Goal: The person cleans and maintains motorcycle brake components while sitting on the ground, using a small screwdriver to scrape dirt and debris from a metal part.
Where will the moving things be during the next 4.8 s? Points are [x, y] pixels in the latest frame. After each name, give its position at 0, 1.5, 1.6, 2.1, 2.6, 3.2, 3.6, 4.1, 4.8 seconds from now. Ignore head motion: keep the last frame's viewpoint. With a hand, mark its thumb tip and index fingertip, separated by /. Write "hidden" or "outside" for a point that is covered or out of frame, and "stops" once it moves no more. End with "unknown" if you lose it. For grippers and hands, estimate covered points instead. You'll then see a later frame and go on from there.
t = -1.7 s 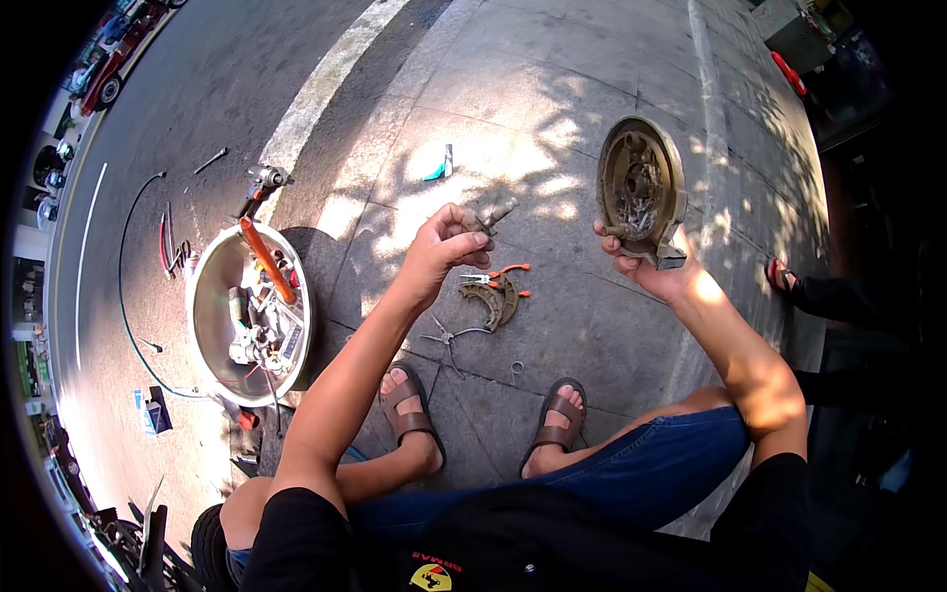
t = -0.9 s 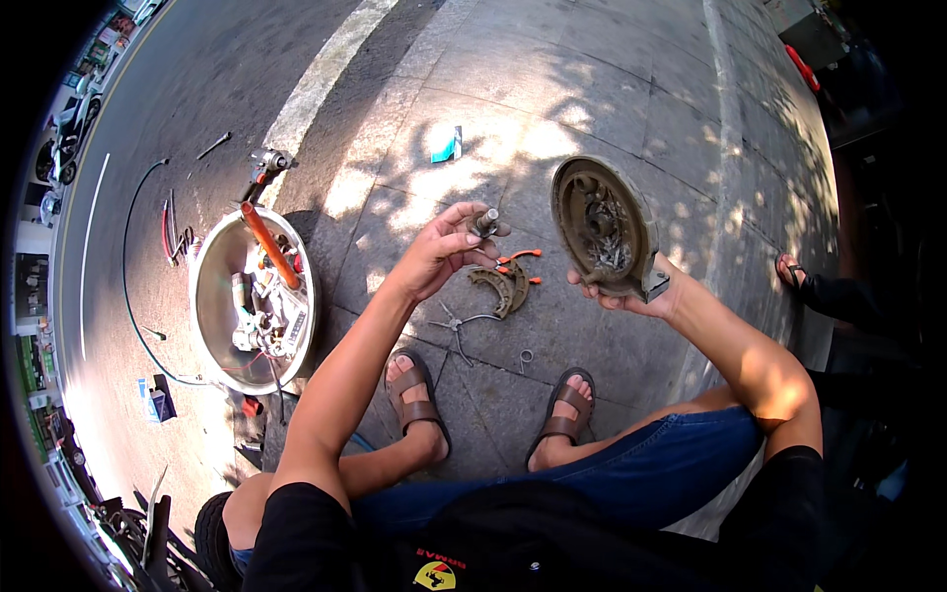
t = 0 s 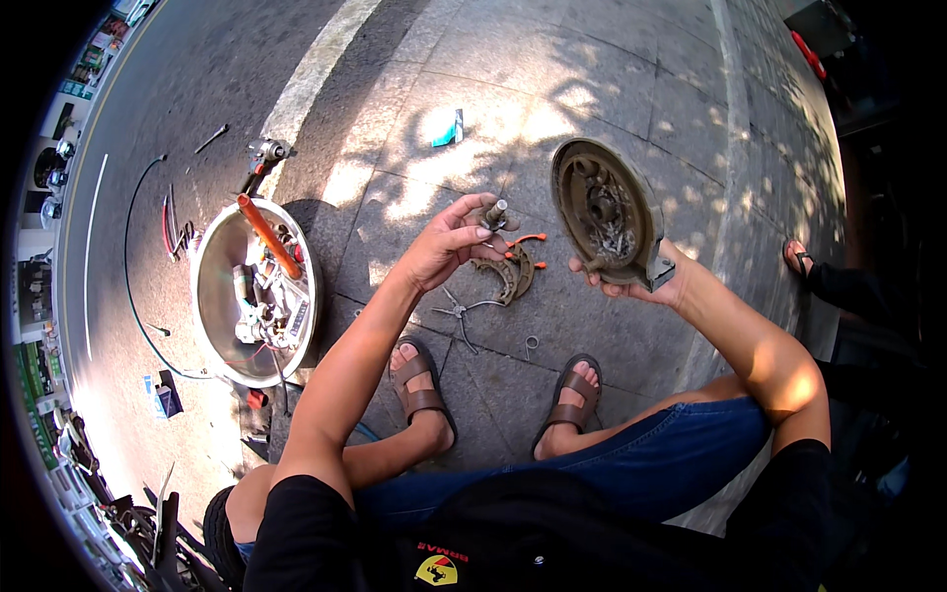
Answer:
round brake backing plate: [607, 212] [617, 294] [615, 294] [611, 291] [611, 290] [620, 294] stops
small metal brake cam shaft: [496, 216] [421, 274] [421, 274] [421, 274] [421, 274] [421, 274] [421, 274] [419, 277] [671, 159]
pair of curved brake shoes: [506, 274] [506, 274] [506, 274] [502, 270] [548, 267] [572, 278] [567, 292] [567, 291] [566, 299]
left hand: [486, 230]/[495, 198] [400, 247]/[394, 240] [417, 262]/[412, 254] [505, 299]/[487, 286] [506, 287]/[517, 281] [520, 297]/[537, 295] [508, 304]/[507, 292] [415, 291]/[408, 268] [658, 192]/[648, 135]
right hand: [609, 219]/[577, 238] [629, 292]/[644, 269] [626, 295]/[642, 271] [614, 300]/[631, 271] [613, 292]/[630, 271] [591, 282]/[585, 270] [577, 300]/[583, 289] [574, 320]/[573, 316] [691, 184]/[683, 209]

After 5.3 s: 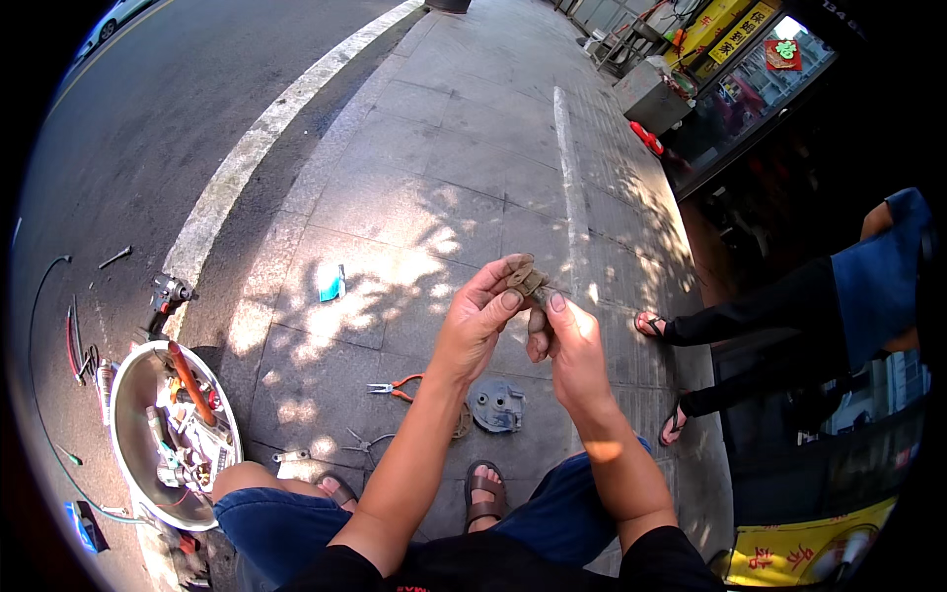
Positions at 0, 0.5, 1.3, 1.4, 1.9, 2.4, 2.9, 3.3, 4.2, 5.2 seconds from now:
small metal brake cam shaft: [528, 284] [489, 280] [512, 287] [512, 288] [514, 291] [507, 295] [505, 304] [503, 310] [512, 325] [515, 317]
left hand: [514, 293]/[519, 255] [470, 291]/[478, 269] [490, 293]/[492, 287] [490, 292]/[493, 286] [495, 291]/[496, 286] [497, 295]/[500, 273] [493, 313]/[500, 273] [490, 315]/[504, 276] [502, 326]/[510, 293] [506, 328]/[513, 286]
right hand: [555, 292]/[531, 323] [511, 298]/[505, 308] [537, 300]/[515, 326] [538, 301]/[517, 327] [544, 297]/[528, 334] [539, 302]/[525, 341] [535, 306]/[517, 344] [532, 309]/[520, 350] [525, 309]/[525, 304] [531, 321]/[537, 301]

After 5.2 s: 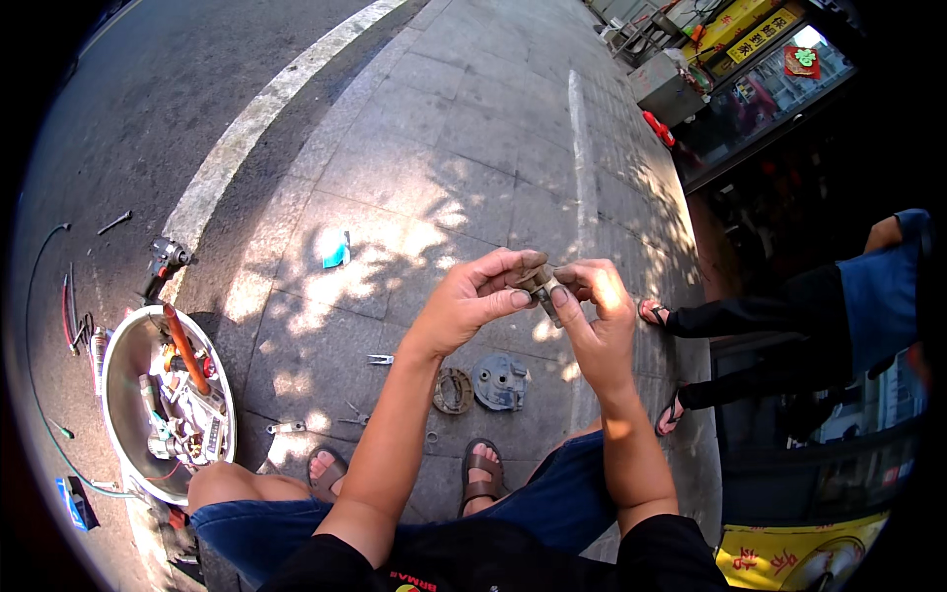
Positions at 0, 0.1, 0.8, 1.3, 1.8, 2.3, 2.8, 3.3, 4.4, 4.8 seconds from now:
small metal brake cam shaft: [540, 287] [537, 282] [540, 280] [542, 281] [542, 269] [532, 274] [537, 281] [536, 289] [454, 208] [333, 352]
left hand: [530, 298]/[537, 257] [530, 300]/[536, 259] [534, 295]/[541, 262] [535, 296]/[542, 264] [529, 279]/[526, 248] [515, 273]/[518, 254] [519, 277]/[532, 248] [530, 292]/[534, 261] [440, 212]/[457, 202] [330, 348]/[340, 331]
right hand: [555, 293]/[563, 273] [551, 297]/[558, 274] [549, 297]/[561, 273] [546, 298]/[559, 277] [548, 293]/[551, 293] [542, 302]/[546, 306] [552, 300]/[538, 308] [561, 293]/[560, 284] [498, 280]/[498, 274] [404, 367]/[404, 345]

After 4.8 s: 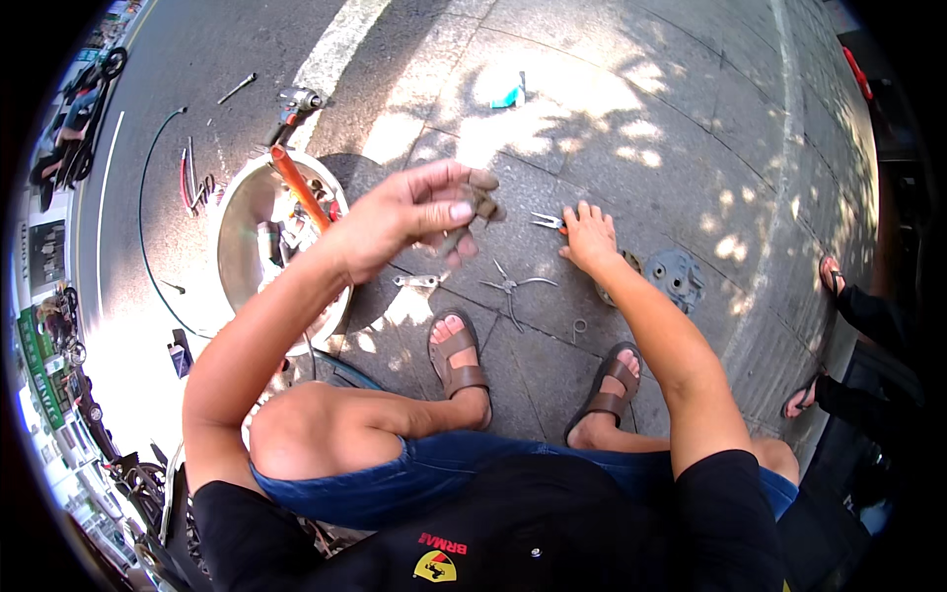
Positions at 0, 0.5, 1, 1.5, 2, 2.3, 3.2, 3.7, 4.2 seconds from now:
small metal brake cam shaft: [479, 204] [476, 208] [502, 197] [456, 198] [445, 214] [440, 218] [445, 232] [458, 224] [462, 234]
orange-handled needle-nose pliers: [562, 225] [563, 238] [585, 210] [498, 211] [475, 223] [462, 226] [486, 240] [494, 230] [502, 238]
left hand: [474, 199]/[493, 178] [459, 188]/[489, 178] [496, 194]/[504, 169] [443, 211]/[448, 175] [439, 230]/[438, 195] [438, 236]/[434, 208] [431, 232]/[451, 212] [449, 236]/[451, 207] [448, 239]/[463, 216]
right hand: [565, 236]/[571, 210] [576, 255]/[580, 233] [579, 229]/[587, 232] [525, 251]/[543, 242] [509, 262]/[535, 254] [493, 260]/[518, 255] [508, 272]/[531, 269] [516, 263]/[539, 258] [525, 268]/[548, 264]

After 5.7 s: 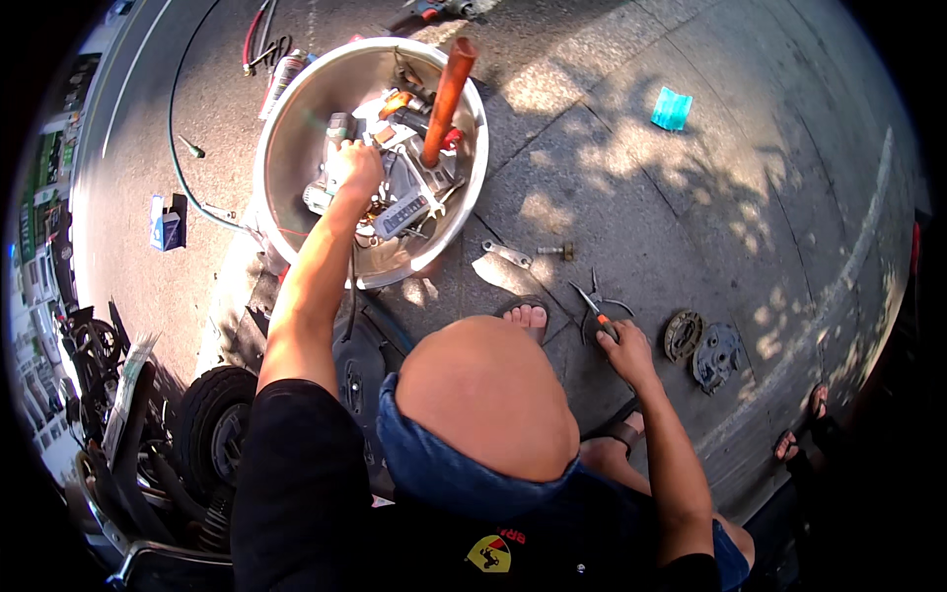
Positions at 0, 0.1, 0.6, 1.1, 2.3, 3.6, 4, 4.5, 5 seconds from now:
orange-handled needle-nose pliers: [601, 318] [593, 318] [595, 321] [599, 323] [594, 326] [598, 327] [596, 326] [601, 322] [631, 320]
thin blue-handled screwdriver: hidden hidden hidden hidden hidden hidden hidden [377, 210] [587, 278]
left hand: [367, 160]/[362, 163] [365, 163]/[358, 164] [363, 160]/[355, 157] [358, 167]/[347, 165] [363, 166]/[361, 165] [377, 166]/[370, 170] [394, 167]/[380, 171] [392, 176]/[393, 184] [515, 238]/[512, 232]
right hand: [597, 334]/[605, 326] [592, 334]/[599, 326] [591, 337]/[596, 330] [592, 339]/[596, 332] [595, 344]/[601, 338] [599, 344]/[606, 339] [598, 341]/[604, 337] [600, 337]/[612, 318] [575, 282]/[577, 269]

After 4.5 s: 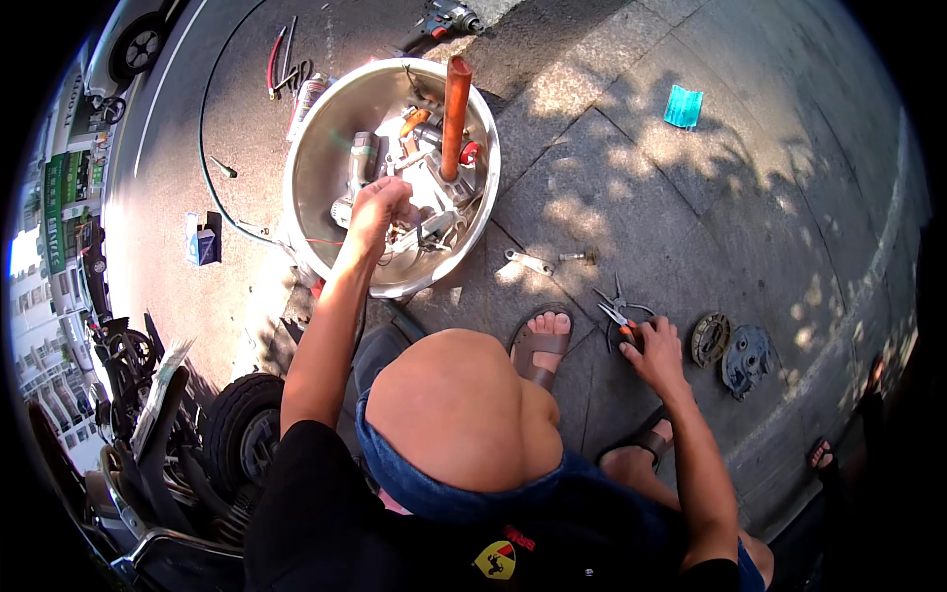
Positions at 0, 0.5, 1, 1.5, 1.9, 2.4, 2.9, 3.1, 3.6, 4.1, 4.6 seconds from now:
small metal brake cam shaft: [580, 256] [580, 256] [580, 256] [580, 256] [577, 255] [610, 260] [620, 238] [631, 241] [624, 244] [619, 243] [614, 250]
thin blue-handled screwdriver: [397, 222] [601, 279] [632, 306] [628, 310] [627, 306] [660, 296] [697, 295] [700, 299] [688, 311] [696, 297] [693, 299]
small reddish-brown sandpaper piece: hidden hidden hidden [446, 164] [603, 163] stops
left hand: [408, 190]/[411, 197] [527, 242]/[526, 237] [410, 147]/[399, 153] [464, 170]/[461, 160] [566, 263]/[577, 237] [605, 278]/[602, 249] [624, 268]/[632, 226] [631, 265]/[639, 226] [625, 262]/[631, 234] [622, 262]/[623, 231] [612, 266]/[619, 235]
right hand: [625, 341]/[638, 322] [589, 284]/[591, 270] [626, 300]/[624, 301] [630, 304]/[629, 304] [620, 298]/[619, 294] [640, 270]/[634, 268] [675, 279]/[676, 271] [668, 280]/[677, 263] [656, 279]/[663, 257] [662, 269]/[662, 256] [658, 276]/[658, 260]

